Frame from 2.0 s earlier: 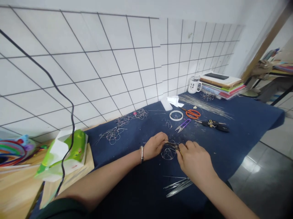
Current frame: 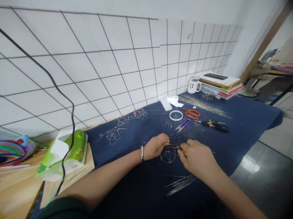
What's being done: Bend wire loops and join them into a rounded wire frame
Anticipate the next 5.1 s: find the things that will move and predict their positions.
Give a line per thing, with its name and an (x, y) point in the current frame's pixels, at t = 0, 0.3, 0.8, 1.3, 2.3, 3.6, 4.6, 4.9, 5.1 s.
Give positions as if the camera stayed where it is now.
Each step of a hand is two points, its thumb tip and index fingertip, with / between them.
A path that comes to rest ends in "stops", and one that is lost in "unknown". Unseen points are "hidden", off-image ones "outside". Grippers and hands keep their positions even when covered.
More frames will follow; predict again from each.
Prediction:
rounded wire frame: (168, 154) (169, 154) (168, 152) (168, 155) (168, 161) (162, 133) (165, 140) (165, 143) (165, 144)
yellow-handled pliers: (179, 148) (180, 148) (180, 148) (180, 149) (188, 159) (173, 130) (177, 135) stops
left hand: (167, 144)/(169, 146) (167, 144)/(169, 147) (167, 143)/(168, 146) (166, 145)/(169, 147) (166, 146)/(169, 150) (159, 128)/(160, 131) (163, 133)/(165, 135) stops
right hand: (182, 150)/(184, 152) (182, 150)/(185, 153) (182, 150)/(184, 152) (180, 151)/(185, 153) (190, 164)/(190, 158) (175, 131)/(174, 130) (179, 136)/(177, 136) (178, 138)/(178, 139) (178, 137)/(179, 140)

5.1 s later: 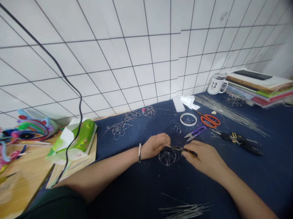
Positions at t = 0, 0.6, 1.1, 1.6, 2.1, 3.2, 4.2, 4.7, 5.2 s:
rounded wire frame: (168, 156) (168, 156) (168, 157) (168, 157) (168, 157) (169, 156) (183, 152) stops
yellow-handled pliers: (185, 150) (184, 149) (184, 150) (184, 150) (184, 150) (189, 141) (195, 136) stops
left hand: (167, 144)/(169, 147) (168, 144)/(169, 147) (168, 144)/(169, 147) (168, 144)/(169, 147) (168, 144)/(169, 147) (169, 142)/(168, 145) (180, 140)/(179, 142) stops
right hand: (187, 152)/(186, 155) (186, 152)/(186, 154) (186, 153)/(189, 157) (186, 153)/(189, 157) (186, 152)/(188, 155) (191, 144)/(191, 145) (192, 143)/(190, 140) (193, 144)/(190, 140) (194, 146)/(191, 142)

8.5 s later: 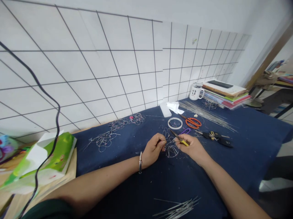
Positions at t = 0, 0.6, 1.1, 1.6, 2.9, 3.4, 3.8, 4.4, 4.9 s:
yellow-handled pliers: (180, 139) (180, 140) (179, 140) (178, 139) (177, 140) (176, 140) (176, 140) (186, 142) (187, 150)
right hand: (177, 144)/(176, 141) (177, 145)/(176, 143) (177, 145)/(176, 144) (175, 145)/(175, 144) (176, 147)/(173, 145) (176, 147)/(174, 146) (176, 147)/(174, 147) (184, 147)/(184, 142) (186, 154)/(187, 147)

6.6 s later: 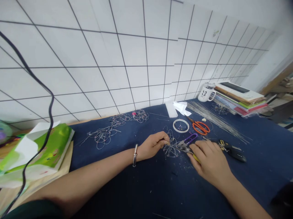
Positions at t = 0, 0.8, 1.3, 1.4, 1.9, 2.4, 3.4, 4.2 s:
rounded wire frame: (171, 149) (171, 154) (172, 155) stops
yellow-handled pliers: (190, 151) (187, 153) (189, 155) (189, 155) (189, 155) (188, 157) stops
left hand: (167, 141)/(168, 144) (168, 143)/(169, 146) (168, 145)/(170, 148) (168, 145)/(170, 148) (169, 147)/(170, 150) (169, 148)/(171, 150) (169, 150)/(171, 153) (169, 150)/(170, 152)
right hand: (192, 155)/(191, 147) (191, 156)/(189, 149) (191, 157)/(189, 151) (191, 157)/(189, 151) (192, 159)/(190, 153) (191, 159)/(189, 154) (190, 161)/(189, 156) (190, 162)/(190, 159)

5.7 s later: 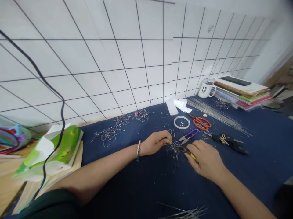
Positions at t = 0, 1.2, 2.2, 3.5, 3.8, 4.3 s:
rounded wire frame: (174, 151) (173, 150) (170, 138) (174, 145) (173, 146) (170, 143)
yellow-handled pliers: (187, 151) (186, 151) (196, 143) (191, 147) (190, 149) (193, 146)
left hand: (170, 140)/(171, 143) (169, 139)/(170, 142) (164, 131)/(164, 133) (170, 138)/(170, 140) (170, 140)/(171, 142) (169, 136)/(170, 136)
right hand: (189, 154)/(189, 152) (187, 154)/(189, 151) (197, 147)/(197, 141) (191, 151)/(190, 145) (190, 153)/(188, 148) (192, 150)/(191, 145)

